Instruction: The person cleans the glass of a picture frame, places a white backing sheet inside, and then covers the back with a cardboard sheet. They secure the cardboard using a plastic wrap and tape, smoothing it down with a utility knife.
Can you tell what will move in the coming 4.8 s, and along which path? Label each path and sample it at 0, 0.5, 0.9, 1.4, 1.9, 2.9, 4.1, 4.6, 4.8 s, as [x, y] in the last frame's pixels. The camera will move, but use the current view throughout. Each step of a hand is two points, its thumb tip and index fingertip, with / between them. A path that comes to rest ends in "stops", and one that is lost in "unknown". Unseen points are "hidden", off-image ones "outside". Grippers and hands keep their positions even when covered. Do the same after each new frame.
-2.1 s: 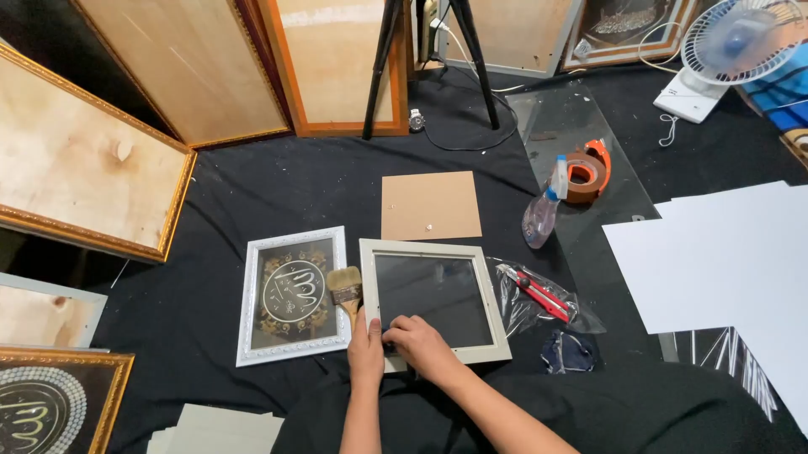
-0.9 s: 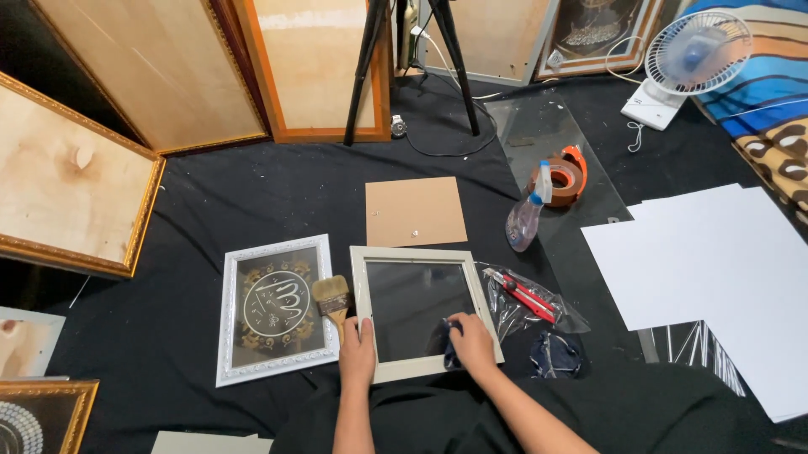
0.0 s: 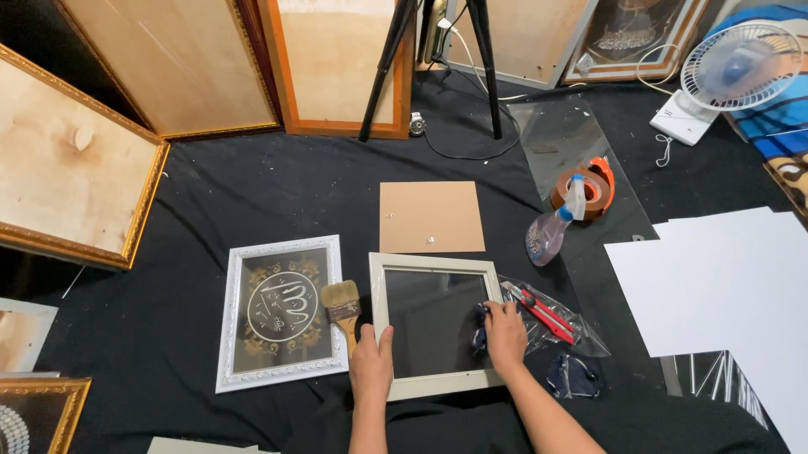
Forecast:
dark blue cleaning cloth: [481, 328] [393, 333] [441, 314] [454, 308] [392, 295] [474, 297] [490, 365] [394, 345] [438, 333]
right hand: [489, 315]/[487, 304] [393, 321]/[387, 309] [443, 300]/[440, 289] [462, 293]/[461, 286] [396, 277]/[390, 269] [483, 280]/[488, 275] [506, 355]/[501, 345] [399, 353]/[390, 337] [446, 321]/[437, 305]

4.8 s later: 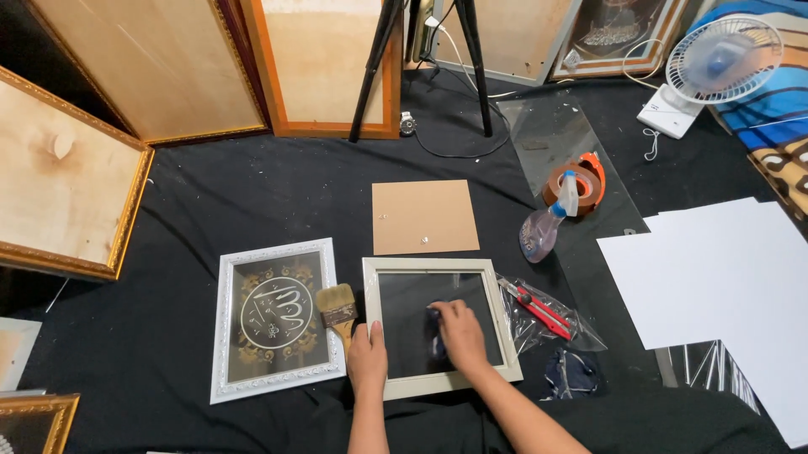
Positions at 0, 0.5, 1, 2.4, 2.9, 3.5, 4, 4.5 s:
dark blue cleaning cloth: [436, 333] [435, 310] [417, 296] [447, 345] [528, 308] [550, 295] stops
cream picture frame with glass: [439, 324] [438, 327] [439, 328] [436, 322] [433, 326] [431, 329] [435, 331] [455, 320]
left hand: [374, 324]/[376, 340] [372, 323]/[372, 333] [375, 322]/[370, 332] [380, 332]/[365, 322] [391, 342]/[360, 328] [378, 331]/[361, 322] [371, 331]/[365, 320] [376, 323]/[377, 322]
right hand: [443, 321]/[434, 306] [439, 313]/[435, 296] [422, 283]/[415, 271] [457, 350]/[450, 338] [548, 310]/[533, 301] [589, 246]/[588, 238] [685, 293]/[682, 300] [505, 288]/[506, 285]

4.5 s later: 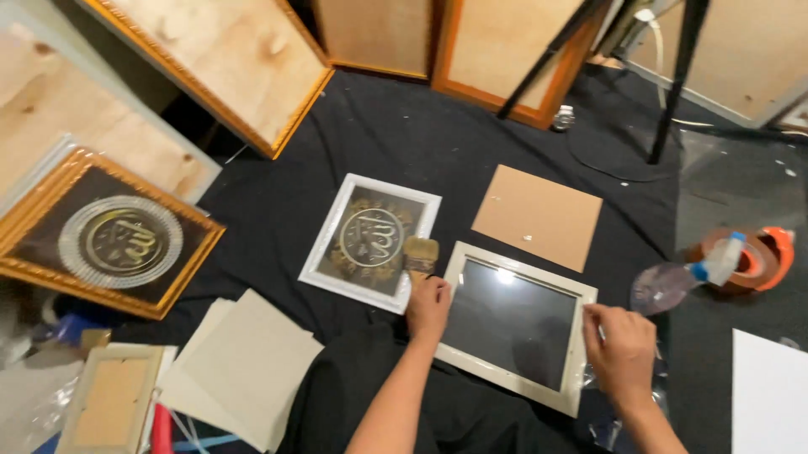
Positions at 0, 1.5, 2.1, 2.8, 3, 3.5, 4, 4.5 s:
flower print sheet with white back: [246, 366] [201, 369] [233, 349] [257, 376] [243, 315] [398, 287] [503, 284] [507, 324]
left hand: [444, 287]/[446, 287] [224, 433]/[214, 445] [219, 436]/[223, 435] [195, 423]/[226, 405] [189, 383]/[223, 364] [339, 302]/[339, 277] [455, 285]/[454, 267] [441, 327]/[437, 315]
right hand: [587, 316]/[589, 313] [271, 341]/[275, 336] [267, 398]/[254, 397] [250, 395]/[235, 391] [323, 312]/[316, 304] [550, 325]/[520, 298] [563, 351]/[578, 330] [567, 376]/[578, 357]

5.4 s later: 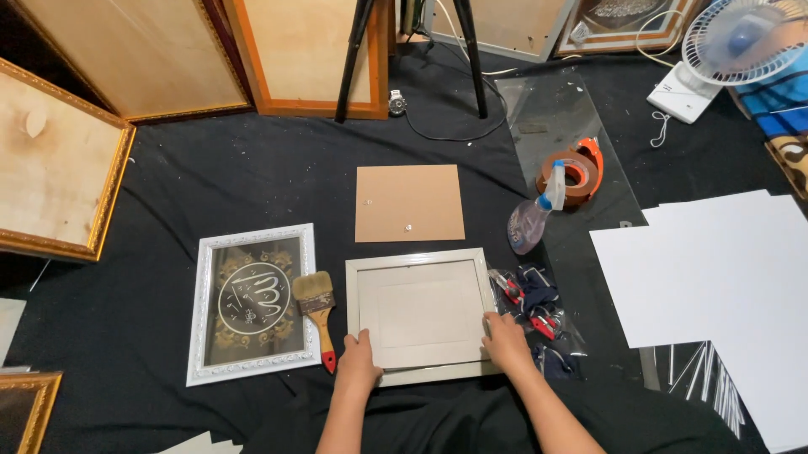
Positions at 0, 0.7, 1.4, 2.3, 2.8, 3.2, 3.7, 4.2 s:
dark blue cleaning cloth: [537, 288] [537, 288] [537, 288] [537, 288] [532, 273] [536, 274] [581, 265] [588, 253]
red utility knife: [526, 306] [526, 306] [526, 306] [513, 290] [526, 284] [530, 285] [585, 280] [574, 261]
left hand: [376, 370]/[365, 333] [371, 366]/[348, 355] [382, 375]/[348, 350] [391, 361]/[414, 328] [399, 372]/[410, 327] stops
right hand: [487, 338]/[487, 316] [473, 355]/[468, 331] [466, 352]/[468, 328] [523, 301]/[523, 289] [530, 297]/[537, 292] [525, 305]/[529, 282] [578, 272]/[588, 268] [588, 275]/[581, 259]

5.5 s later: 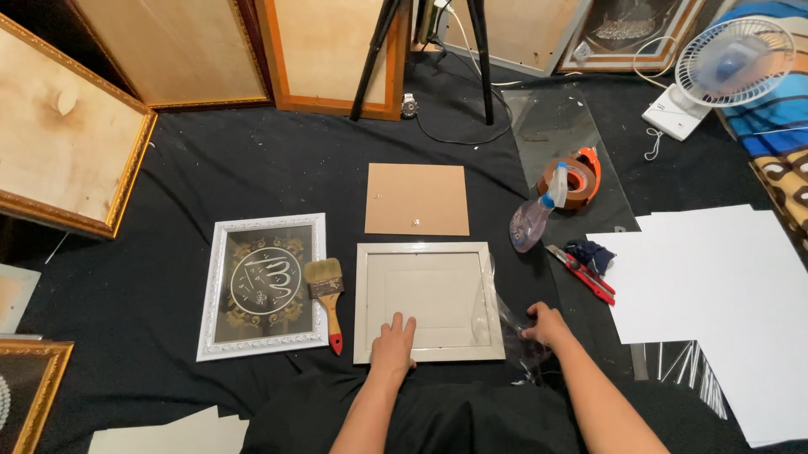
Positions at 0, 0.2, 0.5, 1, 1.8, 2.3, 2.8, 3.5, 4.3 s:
cream picture frame with glass: [427, 301] [427, 301] [427, 301] [427, 301] [434, 303] [439, 288] [422, 293] stops
clear plastic wrap: [508, 322] [525, 311] [549, 300] [538, 289] [531, 300] stops
left hand: [412, 365]/[411, 320] [416, 361]/[406, 321] [414, 344]/[401, 314] [410, 333]/[398, 312] [384, 326]/[357, 302] [400, 321]/[378, 295] [357, 327]/[343, 318] [148, 450]/[143, 441] outside
right hand: [522, 334]/[529, 313] [549, 287]/[548, 275] [602, 287]/[602, 280] [589, 260]/[592, 249] [485, 306]/[479, 276] [471, 311]/[473, 297] [457, 310]/[455, 302] [257, 365]/[250, 365] outside

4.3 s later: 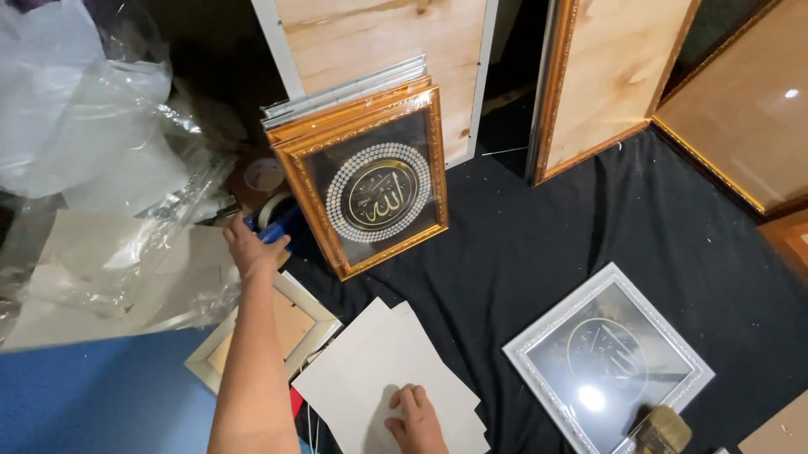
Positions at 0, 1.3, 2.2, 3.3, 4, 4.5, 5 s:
blue tape dispenser: [270, 224] outside outside outside outside outside outside
left hand: [285, 236]/[240, 215] outside/[469, 408] outside outside outside outside outside
right hand: [391, 423]/[396, 409] outside outside outside outside outside outside

